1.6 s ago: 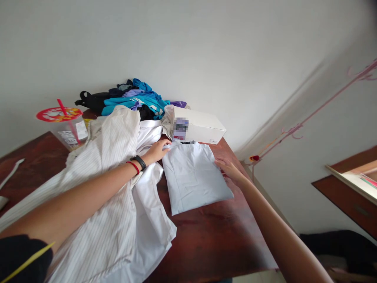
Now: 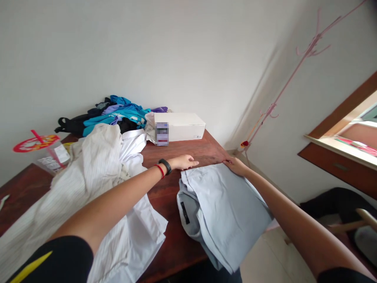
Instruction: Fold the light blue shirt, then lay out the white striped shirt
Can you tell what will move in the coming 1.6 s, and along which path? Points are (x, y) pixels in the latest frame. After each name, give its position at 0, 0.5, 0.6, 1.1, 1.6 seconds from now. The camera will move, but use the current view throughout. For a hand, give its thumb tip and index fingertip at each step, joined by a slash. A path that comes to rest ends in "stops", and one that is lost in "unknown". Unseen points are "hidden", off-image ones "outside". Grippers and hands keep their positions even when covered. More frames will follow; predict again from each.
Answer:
left hand: (199, 163)/(195, 164) (213, 169)/(207, 168) (217, 168)/(210, 170) (208, 172)/(199, 177) (197, 174)/(189, 173)
right hand: (223, 161)/(221, 165) (222, 160)/(225, 165) (223, 160)/(225, 165) (221, 162)/(221, 165) (217, 168)/(214, 162)

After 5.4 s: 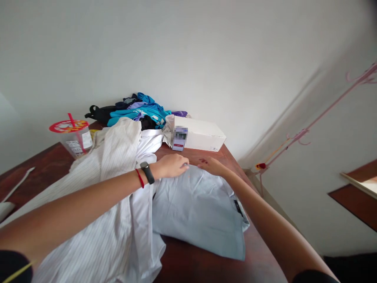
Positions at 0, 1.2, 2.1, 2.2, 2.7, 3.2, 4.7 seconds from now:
left hand: (186, 164)/(186, 163) (179, 162)/(175, 165) (181, 165)/(177, 164) (184, 169)/(182, 164) (187, 185)/(192, 171) (192, 188)/(192, 171) (193, 184)/(191, 169)
right hand: (197, 166)/(196, 163) (216, 170)/(217, 168) (216, 171)/(218, 177) (215, 170)/(219, 178) (214, 173)/(213, 175) (214, 173)/(213, 175) (194, 181)/(196, 170)

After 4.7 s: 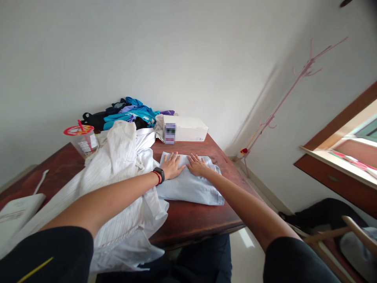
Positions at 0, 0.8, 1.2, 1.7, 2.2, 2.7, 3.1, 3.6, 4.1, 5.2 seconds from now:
light blue shirt: (190, 182) (188, 179) (188, 179) (193, 176) (190, 179) (190, 179) (190, 179) (191, 176) (199, 171) (202, 183)
left hand: (185, 166)/(182, 157) (181, 163)/(176, 155) (181, 162)/(174, 154) (180, 195)/(184, 181) (183, 200)/(186, 182) (186, 204)/(186, 182) (188, 204)/(190, 186) (196, 200)/(200, 187) (225, 194)/(217, 179) (183, 172)/(180, 174)
right hand: (186, 164)/(187, 157) (190, 162)/(195, 156) (194, 160)/(199, 156) (185, 191)/(187, 178) (211, 194)/(213, 182) (214, 202)/(217, 184) (215, 202)/(214, 190) (225, 197)/(221, 190) (231, 195)/(229, 192) (226, 179)/(226, 177)

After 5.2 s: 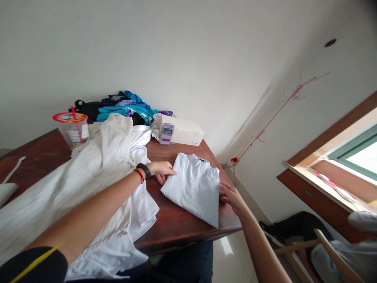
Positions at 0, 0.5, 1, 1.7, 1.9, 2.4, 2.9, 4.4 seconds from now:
light blue shirt: (194, 186) (194, 186) (194, 186) (207, 167) (206, 166) (205, 168) (209, 166) (209, 166)
left hand: (176, 174)/(173, 176) (177, 169)/(177, 168) (176, 173)/(174, 164) (193, 165)/(191, 160) (193, 162)/(191, 159) (192, 160)/(191, 160) (185, 164)/(187, 164) (173, 188)/(173, 186)
right hand: (218, 185)/(218, 183) (214, 177)/(217, 180) (212, 178)/(219, 182) (215, 157)/(216, 158) (215, 156)/(216, 157) (211, 155)/(216, 152) (180, 161)/(178, 158) (179, 170)/(175, 172)

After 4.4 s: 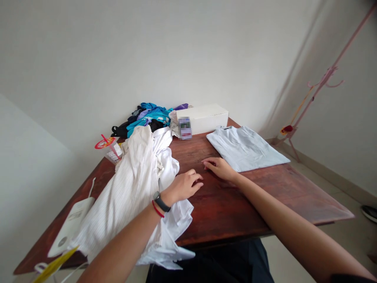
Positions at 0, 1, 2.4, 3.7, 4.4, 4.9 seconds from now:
white striped shirt: (125, 185) (125, 185) (135, 203) (155, 210) (158, 211) (159, 211)
left hand: (202, 183)/(203, 181) (198, 180)/(201, 178) (176, 170)/(176, 175) (206, 214)/(212, 212) (184, 159)/(196, 171) (187, 162)/(196, 172)
right hand: (204, 162)/(201, 165) (204, 164)/(201, 164) (202, 165)/(201, 167) (204, 161)/(203, 166) (207, 185)/(192, 173) (207, 186)/(192, 176)

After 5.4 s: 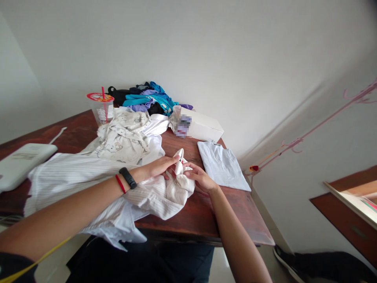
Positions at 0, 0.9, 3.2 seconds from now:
white striped shirt: (130, 189) (130, 190) (146, 179)
left hand: (181, 156)/(183, 171) (185, 167)/(183, 171) unknown
right hand: (187, 174)/(182, 168) (182, 172)/(183, 169) (203, 157)/(203, 158)

